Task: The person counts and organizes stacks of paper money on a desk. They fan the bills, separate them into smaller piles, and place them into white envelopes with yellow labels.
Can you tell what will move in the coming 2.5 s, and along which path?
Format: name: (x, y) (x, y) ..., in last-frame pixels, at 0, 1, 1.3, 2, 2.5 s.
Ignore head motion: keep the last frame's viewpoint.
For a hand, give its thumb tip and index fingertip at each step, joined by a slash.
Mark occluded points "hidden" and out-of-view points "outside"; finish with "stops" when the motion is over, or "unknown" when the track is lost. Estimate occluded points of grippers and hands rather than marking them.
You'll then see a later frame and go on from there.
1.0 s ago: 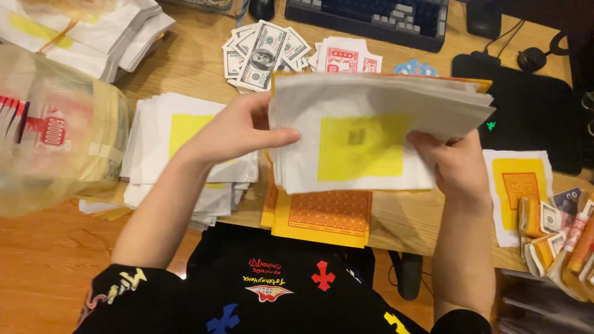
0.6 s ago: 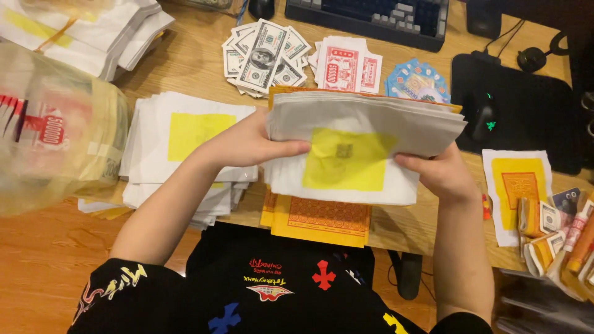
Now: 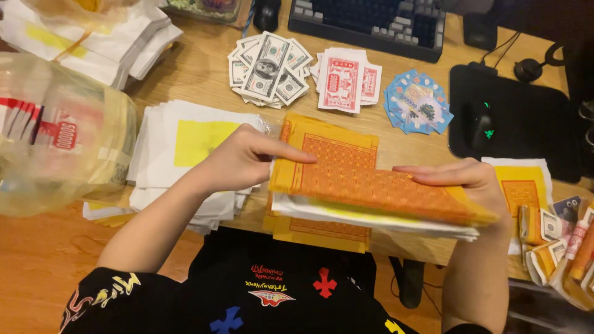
stack of white and yellow joss paper with orange patterned cover: (376, 200) (337, 142) (334, 142) (387, 83) (395, 91)
left hand: (268, 163)/(310, 159) (333, 138)/(336, 127) (338, 146)/(334, 127) (317, 99)/(319, 106) (283, 82)/(269, 57)
right hand: (435, 201)/(414, 180) (419, 92)/(387, 75) (336, 111)/(351, 76) (385, 92)/(383, 89) (394, 97)/(388, 87)

